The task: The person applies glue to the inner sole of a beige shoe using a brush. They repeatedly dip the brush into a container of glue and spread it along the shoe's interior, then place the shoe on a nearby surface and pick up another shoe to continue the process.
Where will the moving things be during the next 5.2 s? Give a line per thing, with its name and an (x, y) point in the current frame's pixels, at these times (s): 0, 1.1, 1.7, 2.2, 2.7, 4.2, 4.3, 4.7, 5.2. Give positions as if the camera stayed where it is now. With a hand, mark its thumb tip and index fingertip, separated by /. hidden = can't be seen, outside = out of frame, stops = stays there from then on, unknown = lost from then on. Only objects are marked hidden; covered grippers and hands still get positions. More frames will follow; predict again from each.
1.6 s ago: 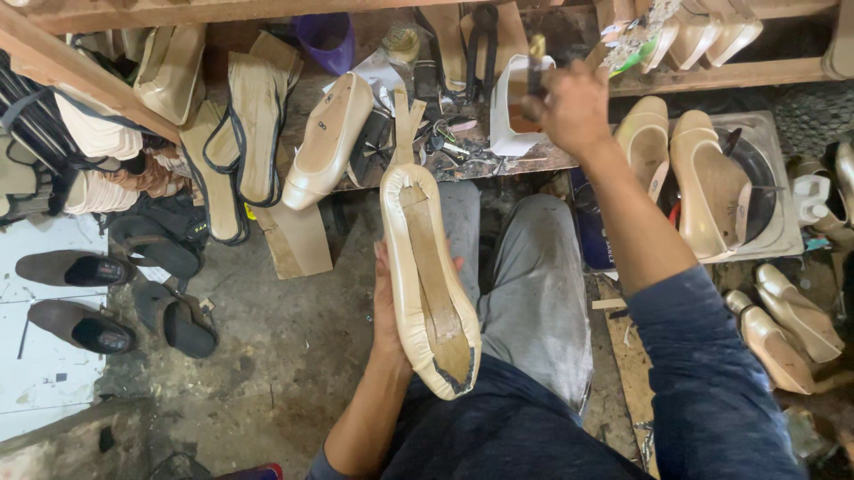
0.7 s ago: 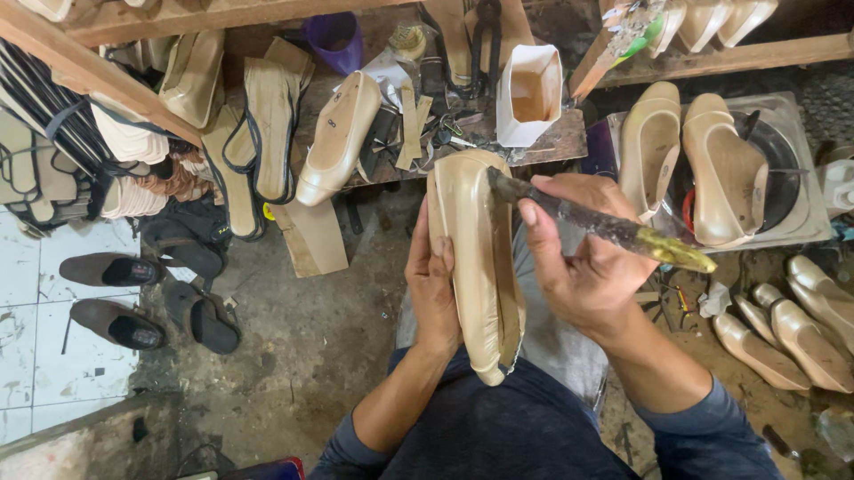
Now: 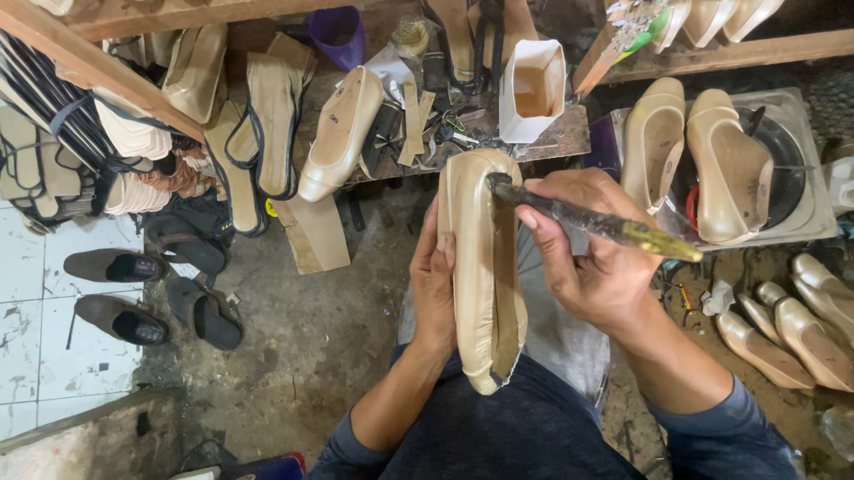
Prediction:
beige shoe: (483, 269) (484, 276) (482, 274) (481, 272) (479, 272) (456, 240) (460, 239) (585, 245) (813, 139)
glue brush with yellow-tipped handle: (594, 223) (569, 275) (559, 289) (553, 317) (558, 316) (716, 250) (760, 216) (842, 256) outside
left hand: (447, 239)/(445, 194) (446, 233)/(460, 197) (443, 225)/(462, 186) (441, 224)/(458, 190) (440, 222)/(458, 188) (422, 201)/(457, 189) (419, 201)/(458, 189) (527, 284)/(495, 211) (742, 221)/(737, 159)
right hand: (523, 205)/(541, 189) (524, 247)/(529, 213) (528, 268)/(520, 228) (523, 284)/(516, 250) (526, 288)/(517, 254) (611, 275)/(608, 245) (677, 218)/(681, 192) (719, 206)/(670, 149) (845, 261)/outside

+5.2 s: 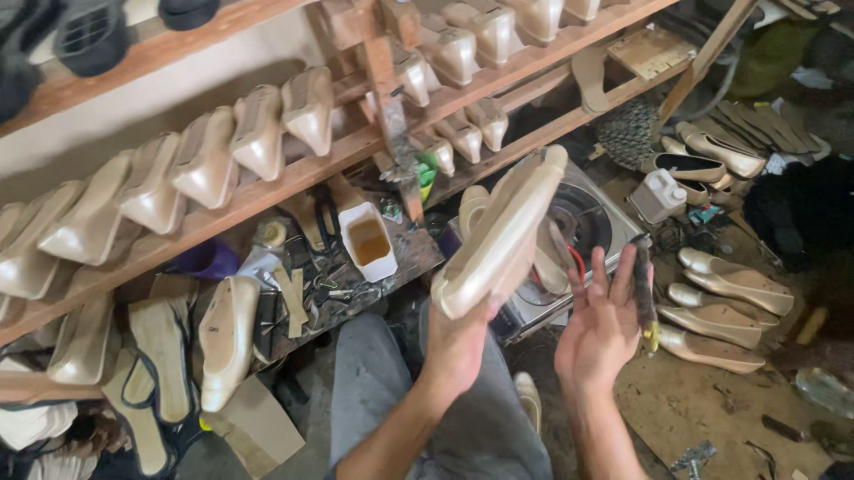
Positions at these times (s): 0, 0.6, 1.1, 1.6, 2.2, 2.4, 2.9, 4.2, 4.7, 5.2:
beige shoe: (502, 232) (543, 100) (524, 102) (520, 109) (519, 117) stops
beige shoe: (472, 213) (472, 213) (472, 213) (472, 213) (472, 213) (472, 213) (482, 240) (422, 416) (418, 410) (373, 399)
glue brush with yellow-tipped handle: (645, 293) (642, 330) (620, 350) (612, 351) (613, 336) (609, 323) (588, 362) (454, 277) (434, 257) (418, 255)
left hand: (496, 301)/(479, 256) (560, 123)/(524, 106) (543, 120)/(507, 107) (539, 129)/(504, 126) (554, 162)/(545, 154) (514, 190)/(500, 163) (505, 265)/(473, 249) (383, 418)/(377, 393) (447, 433)/(445, 392) (351, 407)/(338, 381)
right hand: (595, 292)/(642, 259) (594, 339)/(656, 322) (608, 364)/(637, 346) (610, 361)/(626, 344) (579, 340)/(628, 316) (578, 320)/(619, 290) (557, 359)/(596, 326) (460, 277)/(448, 271) (423, 265)/(425, 244) (437, 254)/(416, 245)

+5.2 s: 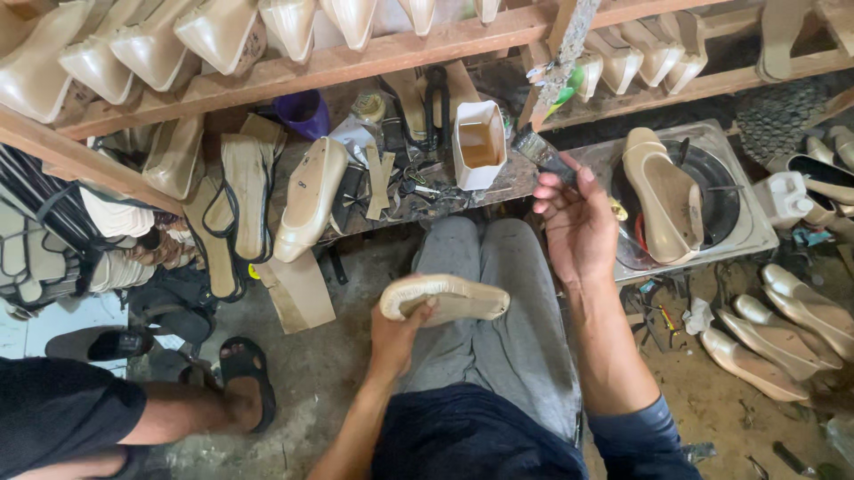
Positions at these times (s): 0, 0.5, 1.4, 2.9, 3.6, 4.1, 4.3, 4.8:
beige shoe: (444, 300) (462, 341) (425, 239) (386, 225) (393, 229) (381, 224) (386, 225) (408, 240)
glue brush with yellow-tipped handle: (563, 169) (553, 208) (441, 257) (475, 292) (420, 272) (424, 287) (437, 294) (478, 246)
left hand: (432, 299)/(421, 272) (464, 324)/(455, 289) (388, 245)/(388, 198) (333, 237)/(346, 188) (342, 236)/(365, 198) (334, 231)/(346, 193) (337, 236)/(349, 191) (359, 246)/(374, 198)
right hand: (589, 174)/(561, 158) (593, 236)/(551, 186) (470, 307)/(453, 262) (514, 317)/(473, 278) (452, 315)/(431, 278) (483, 353)/(430, 299) (503, 321)/(449, 303) (468, 256)/(466, 229)

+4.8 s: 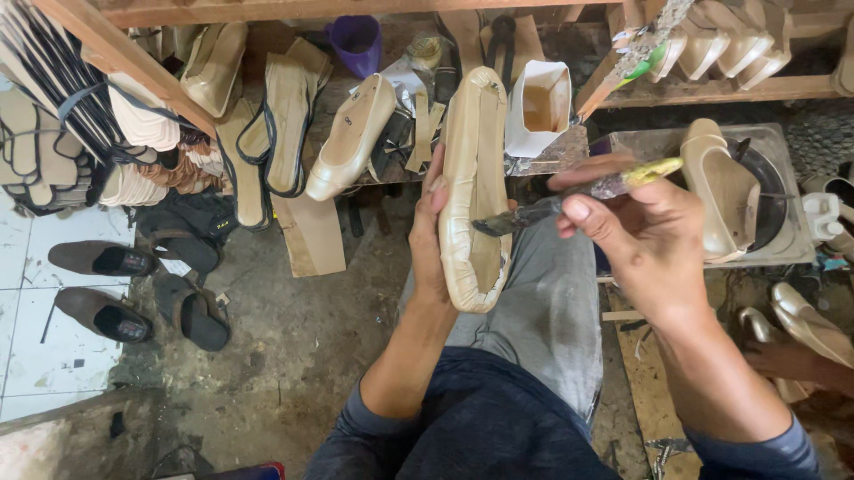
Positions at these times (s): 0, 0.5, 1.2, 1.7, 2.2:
beige shoe: (475, 189) (458, 181) (465, 205) (455, 237) (456, 239)
glue brush with yellow-tipped handle: (576, 199) (526, 288) (647, 79) (562, 84) (539, 93)
left hand: (438, 184)/(448, 139) (411, 181)/(433, 134) (419, 199)/(449, 153) (417, 225)/(435, 192) (417, 224)/(437, 194)
right hand: (563, 208)/(566, 179) (516, 275)/(503, 252) (644, 82)/(629, 84) (548, 104)/(562, 97) (535, 110)/(550, 100)

